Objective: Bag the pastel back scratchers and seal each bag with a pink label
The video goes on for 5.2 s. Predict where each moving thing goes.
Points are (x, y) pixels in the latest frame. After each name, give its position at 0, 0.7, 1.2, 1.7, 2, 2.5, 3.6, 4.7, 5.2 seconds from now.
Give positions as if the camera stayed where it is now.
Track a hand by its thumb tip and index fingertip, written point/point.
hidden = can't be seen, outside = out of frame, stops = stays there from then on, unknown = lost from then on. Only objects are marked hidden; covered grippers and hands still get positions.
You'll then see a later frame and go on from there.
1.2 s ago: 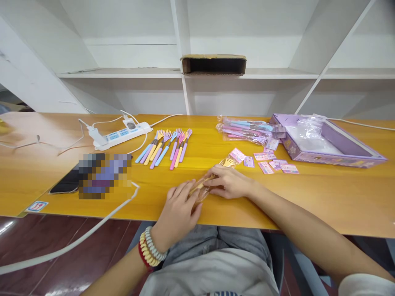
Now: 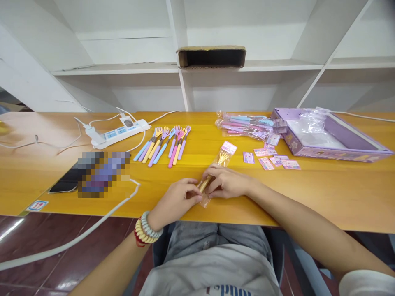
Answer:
bagged yellow back scratcher with pink label: (214, 173) (215, 169) (223, 140) (243, 120) (247, 111) (248, 116) hidden hidden hidden
yellow back scratcher: (178, 148) (178, 148) (178, 148) (178, 148) (178, 148) (178, 148) (178, 148) (178, 148) (184, 138)
left hand: (200, 197)/(201, 198) (202, 190)/(199, 187) (207, 155)/(206, 154) (225, 124)/(222, 121) (234, 112)/(233, 110) (236, 115)/(236, 117) (221, 156)/(222, 149) (180, 145)/(178, 147) (184, 143)/(179, 144)
right hand: (211, 199)/(208, 197) (222, 171)/(219, 166) (252, 133)/(257, 128) (269, 118)/(274, 118) (270, 113)/(276, 110) (266, 111)/(268, 109) (258, 141)/(257, 140) (254, 146)/(256, 146) (251, 147)/(251, 146)

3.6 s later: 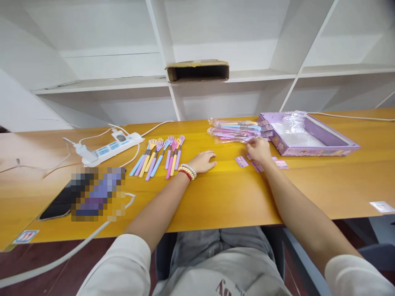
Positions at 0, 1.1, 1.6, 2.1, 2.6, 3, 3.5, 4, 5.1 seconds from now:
yellow back scratcher: (0, 0) (0, 0) (179, 149) (207, 153) (207, 159) (208, 159) (190, 139) (206, 145) (225, 150)
clear plastic bag: hidden hidden hidden hidden hidden hidden (196, 133) (203, 145) (203, 145)
left hand: (217, 163)/(217, 156) (176, 156)/(174, 158) (180, 154)/(175, 155) (207, 155)/(204, 157) (209, 160)/(207, 158) (209, 161)/(207, 159) (192, 143)/(189, 139) (208, 150)/(209, 145) (220, 159)/(217, 154)
right hand: (249, 145)/(248, 144) (246, 150)/(248, 150) (243, 152)/(243, 151) (244, 150)/(243, 151) (262, 139)/(267, 132) (266, 142)/(276, 138) (215, 173)/(208, 164) (217, 177)/(219, 174) (237, 142)/(238, 149)

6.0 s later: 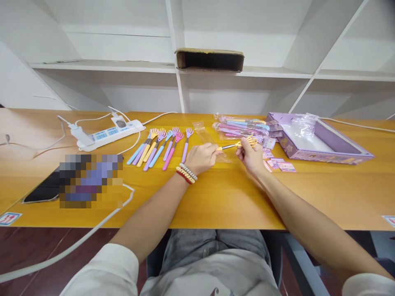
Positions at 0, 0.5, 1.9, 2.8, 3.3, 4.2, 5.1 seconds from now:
yellow back scratcher: (230, 146) (240, 146) (244, 146) (236, 146) (239, 156) (238, 156) (234, 159)
clear plastic bag: (208, 138) (208, 138) (217, 141) (212, 139) (209, 139) (211, 137) (206, 142)
left hand: (220, 151)/(217, 154) (229, 155)/(226, 146) (227, 156)/(226, 160) (218, 148)/(216, 145) (215, 142)/(215, 146) (219, 145)/(220, 152) (216, 145)/(215, 147)
right hand: (243, 139)/(239, 148) (231, 150)/(229, 153) (232, 153)/(242, 150) (236, 149)/(238, 157) (237, 158)/(242, 166) (233, 156)/(238, 163) (229, 158)/(233, 151)

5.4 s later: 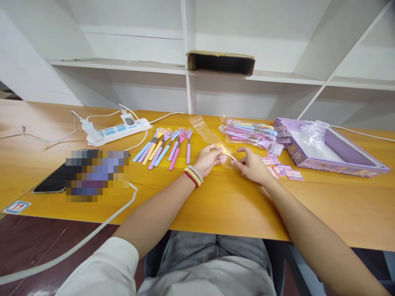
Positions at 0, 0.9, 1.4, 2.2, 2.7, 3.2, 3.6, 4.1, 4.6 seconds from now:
yellow back scratcher: (238, 162) (216, 146) (213, 147) (214, 145) (215, 147) (220, 147) (219, 148) (217, 149) (219, 152)
clear plastic bag: (211, 138) (189, 121) (191, 129) (207, 136) (211, 139) (221, 142) (218, 144) (216, 147) (218, 149)
left hand: (224, 149)/(222, 150) (209, 137)/(204, 136) (202, 132)/(205, 138) (218, 141)/(217, 144) (220, 143)/(218, 145) (231, 152)/(228, 154) (229, 150)/(226, 153) (228, 153)/(227, 156) (223, 161)/(217, 171)
right hand: (234, 162)/(236, 153) (234, 170)/(234, 160) (232, 170)/(231, 162) (230, 172)/(232, 166) (231, 175)/(232, 168) (230, 172)/(240, 169) (229, 176)/(233, 167) (230, 172)/(230, 167) (230, 173)/(228, 167)

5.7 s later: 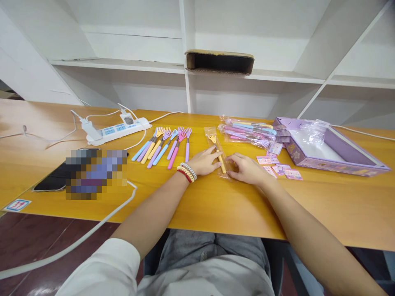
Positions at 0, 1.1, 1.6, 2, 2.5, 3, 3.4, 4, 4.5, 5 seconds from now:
left hand: (222, 164)/(222, 153) (226, 165)/(224, 154) (220, 162)/(225, 162) (227, 183)/(227, 177) (228, 178)/(225, 176) (227, 173)/(222, 173) (225, 168)/(222, 167) (227, 166)/(220, 173) (228, 169)/(225, 173) (232, 163)/(230, 164)
right hand: (230, 172)/(227, 163) (232, 172)/(230, 169) (229, 179)/(230, 180) (232, 185)/(235, 183) (232, 178)/(231, 177) (230, 171)/(231, 173) (230, 167)/(231, 169) (233, 168)/(234, 171) (233, 168)/(234, 171) (232, 166)/(233, 167)

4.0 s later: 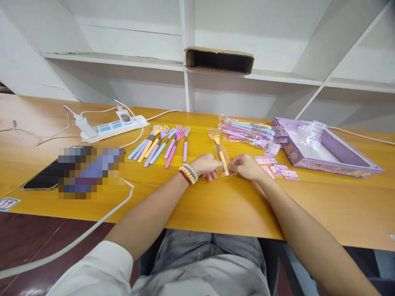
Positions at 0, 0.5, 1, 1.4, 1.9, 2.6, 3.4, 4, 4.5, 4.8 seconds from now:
yellow back scratcher: (221, 154) (221, 153) (221, 151) (222, 146) (228, 139) stops
clear plastic bag: (220, 151) (220, 150) (220, 149) (220, 141) (228, 132) (230, 136) (231, 136) (233, 135) (232, 135) (228, 134)
left hand: (225, 166)/(218, 173) (226, 169)/(223, 173) (230, 163)/(228, 164) (230, 162)/(230, 161) (230, 163)/(227, 160) (231, 164)/(230, 160) (232, 164)/(231, 160) (232, 164)/(231, 162) (231, 163)/(229, 162) (227, 164)/(225, 164)
right hand: (231, 168)/(232, 171) (231, 168)/(231, 170) (230, 166)/(231, 167) (229, 162)/(231, 159) (230, 165)/(230, 167) (233, 167)/(230, 169) (232, 167)/(231, 170) (233, 168)/(229, 170) (228, 166)/(231, 167) (228, 166)/(232, 167)

